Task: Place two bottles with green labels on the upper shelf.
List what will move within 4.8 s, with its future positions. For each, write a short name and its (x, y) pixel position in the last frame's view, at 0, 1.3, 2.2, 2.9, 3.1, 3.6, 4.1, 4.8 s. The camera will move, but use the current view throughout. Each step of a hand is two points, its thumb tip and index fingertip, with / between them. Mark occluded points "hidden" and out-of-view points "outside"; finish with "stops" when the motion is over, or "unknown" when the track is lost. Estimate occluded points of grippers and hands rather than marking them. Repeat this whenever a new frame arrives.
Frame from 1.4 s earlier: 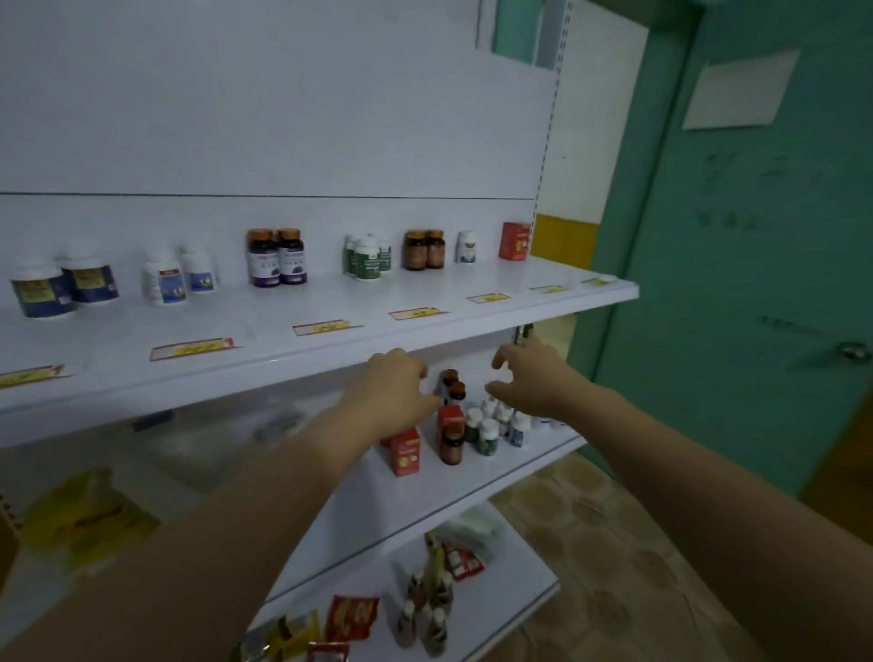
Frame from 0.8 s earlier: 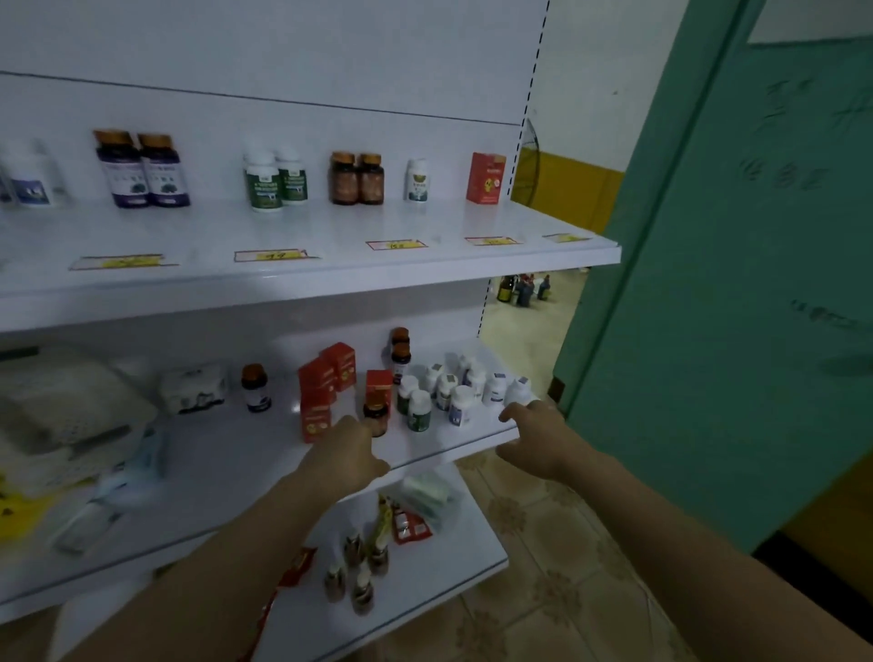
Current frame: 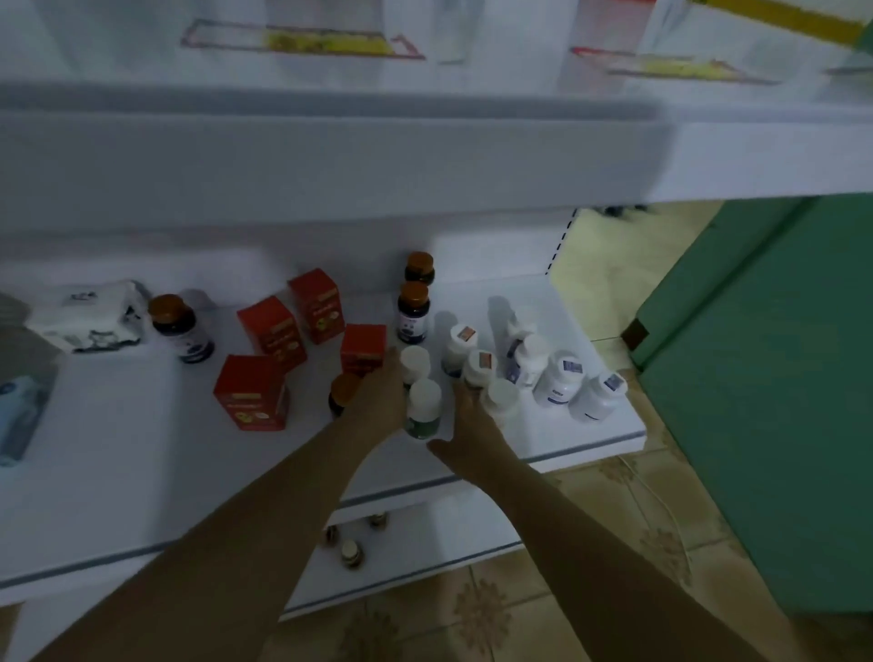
white bottle with green label: (413, 369) (376, 524) hidden hidden outside outside outside outside
white bottle with green label: (424, 408) (842, 550) hidden hidden outside outside outside outside

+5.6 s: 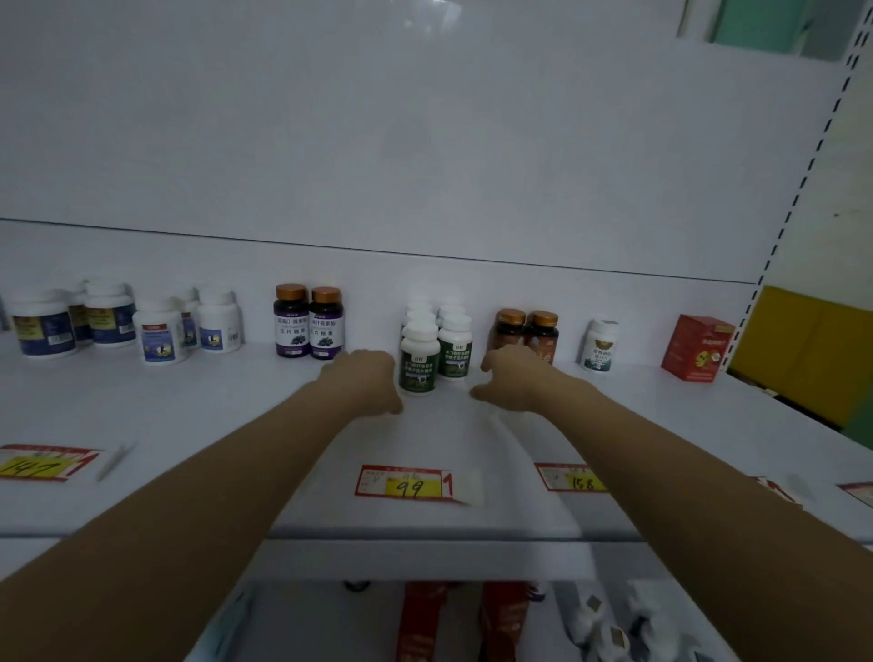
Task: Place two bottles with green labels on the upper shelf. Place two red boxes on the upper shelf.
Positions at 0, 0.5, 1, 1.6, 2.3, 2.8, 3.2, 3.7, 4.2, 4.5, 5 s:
red box with yellow chick: (419, 631) (419, 631) (419, 631) (419, 631) (424, 640) (479, 611) outside outside outside outside (755, 366)
red box with yellow chick: (503, 618) (503, 618) (503, 618) (503, 618) (502, 612) (533, 584) outside outside outside outside (829, 370)
left hand: (403, 402)/(385, 369) (511, 452)/(469, 410) outside outside (412, 646)/(412, 586) (477, 591)/(446, 573) outside (802, 616)/outside outside outside (781, 361)/(741, 333)
right hand: (468, 385)/(485, 371) (590, 447)/(592, 420) outside outside (506, 618)/(492, 564) (532, 549)/(534, 531) outside outside outside outside (819, 352)/(798, 342)

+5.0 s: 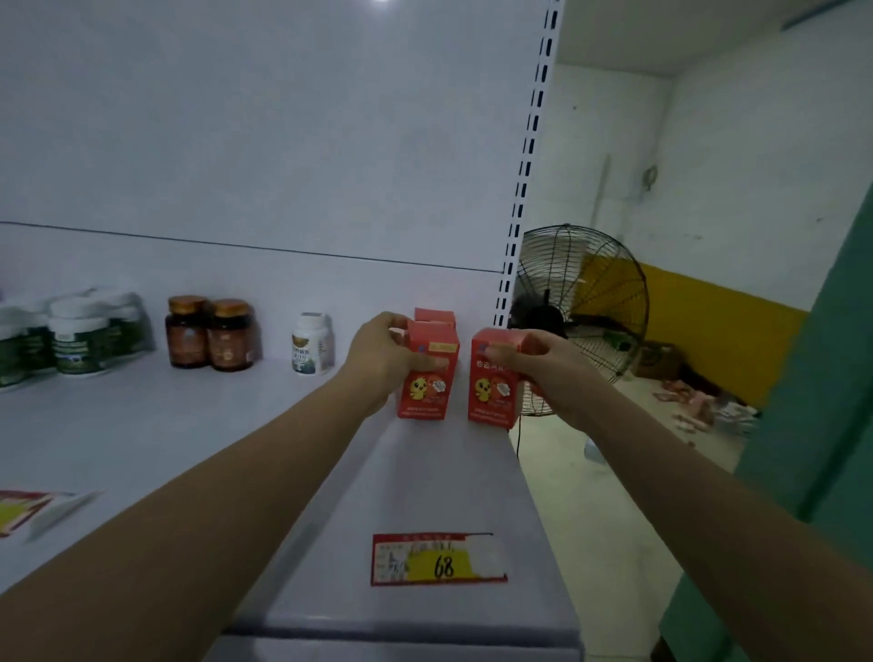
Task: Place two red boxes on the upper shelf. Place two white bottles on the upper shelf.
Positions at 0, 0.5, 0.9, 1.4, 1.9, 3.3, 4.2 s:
red box with yellow chick: (495, 378) (472, 357) stops
left hand: (447, 365)/(422, 329) (436, 385)/(436, 340) (440, 387)/(438, 353) (440, 387)/(437, 354) (409, 410)/(381, 398) outside outside
right hand: (486, 355)/(492, 342) (468, 340)/(473, 326) (464, 346)/(483, 322) (461, 353)/(482, 327) (470, 373)/(476, 378) outside outside

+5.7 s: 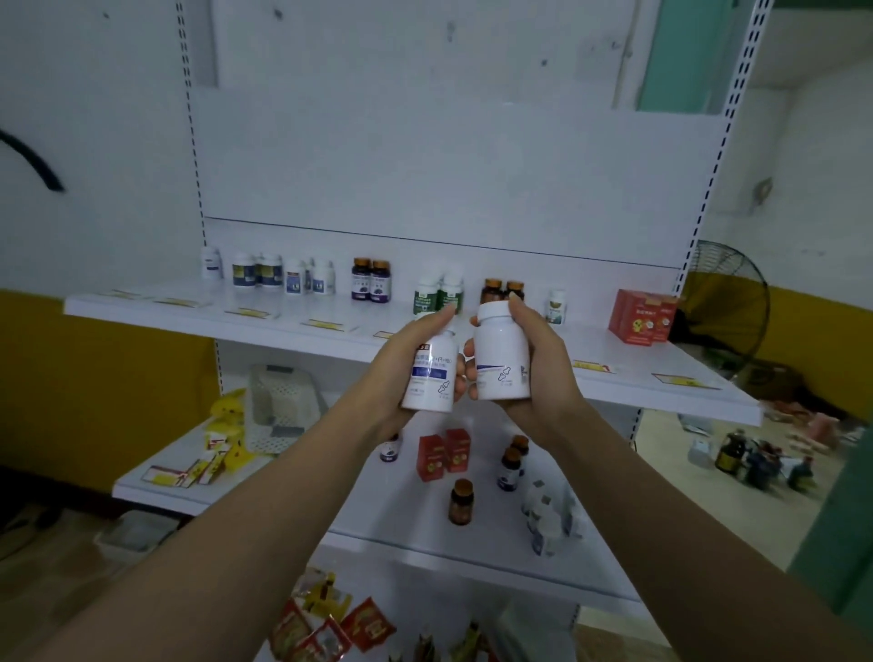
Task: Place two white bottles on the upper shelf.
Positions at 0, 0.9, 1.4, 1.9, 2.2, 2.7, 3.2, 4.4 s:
white bottle with blue stripe: (431, 371) outside outside (56, 219) (133, 240) (177, 260) (190, 263) (188, 263)
white bottle with blue stripe: (501, 352) (58, 275) (40, 251) (110, 222) (159, 234) (208, 263) stops
left hand: (463, 315)/(460, 341) outside/(2, 259) outside/(0, 239) (62, 190)/(70, 203) (137, 221)/(147, 227) (187, 255)/(190, 249) (193, 280)/(204, 264) (176, 280)/(186, 269)
right hand: (504, 299)/(473, 327) (1, 220)/(3, 250) (9, 215)/(6, 235) (92, 194)/(95, 208) (149, 210)/(159, 221) (204, 252)/(220, 249) (218, 253)/(232, 249) (207, 257)/(220, 256)

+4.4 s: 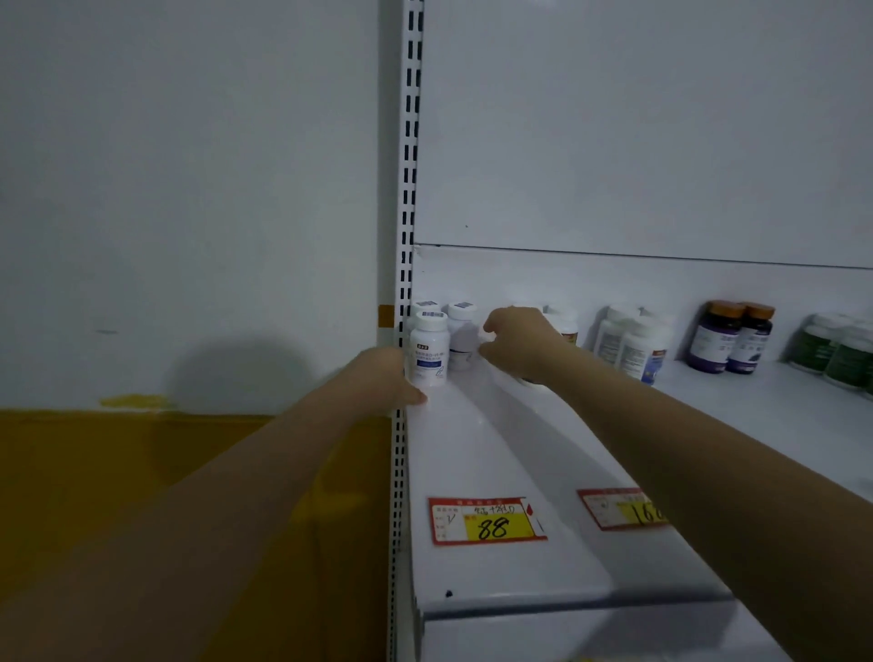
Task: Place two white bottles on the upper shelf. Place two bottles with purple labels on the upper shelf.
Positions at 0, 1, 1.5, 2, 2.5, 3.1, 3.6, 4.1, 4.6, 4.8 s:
dark bottle with purple label: hidden (712, 561) (712, 561) (712, 561) (712, 561) (754, 565) (793, 569) outside outside hidden
left hand: (426, 395)/(406, 359) outside outside outside outside (748, 553)/(719, 525) (799, 550)/(775, 541) outside outside unknown
right hand: (490, 339)/(492, 328) outside outside outside outside outside/(865, 533) outside outside outside unknown

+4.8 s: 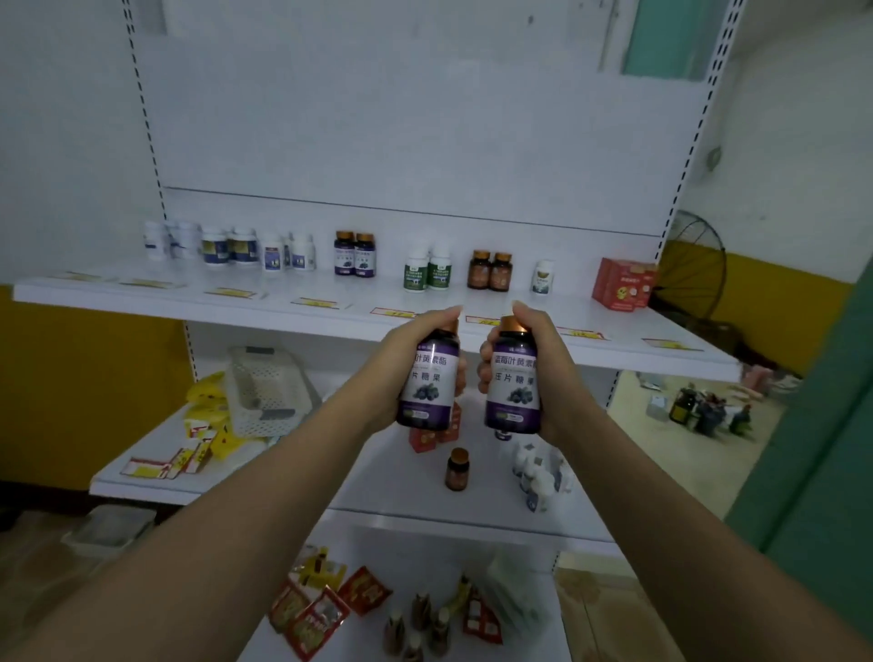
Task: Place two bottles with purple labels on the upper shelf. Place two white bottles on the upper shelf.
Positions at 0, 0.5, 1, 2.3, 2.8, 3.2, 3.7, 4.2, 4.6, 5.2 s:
dark bottle with purple label: (431, 377) (359, 346) (238, 293) (326, 252) (333, 253) stops
dark bottle with purple label: (514, 377) (458, 344) (339, 292) (350, 256) (356, 258) stops
left hand: (463, 315)/(456, 343) (396, 281)/(387, 298) (266, 253)/(266, 261) (336, 269)/(338, 259) (340, 269)/(335, 259) (343, 270)/(340, 259) (336, 278)/(331, 270) (328, 279)/(313, 271) (387, 338)/(388, 316) (495, 457)/(499, 433)
right hand: (503, 306)/(487, 341) (448, 264)/(431, 302) (313, 247)/(319, 255) (342, 250)/(359, 244) (351, 267)/(368, 257) (355, 265)/(366, 259) (357, 277)/(373, 273) (351, 275)/(367, 265) (407, 325)/(420, 305) (569, 469)/(580, 445)

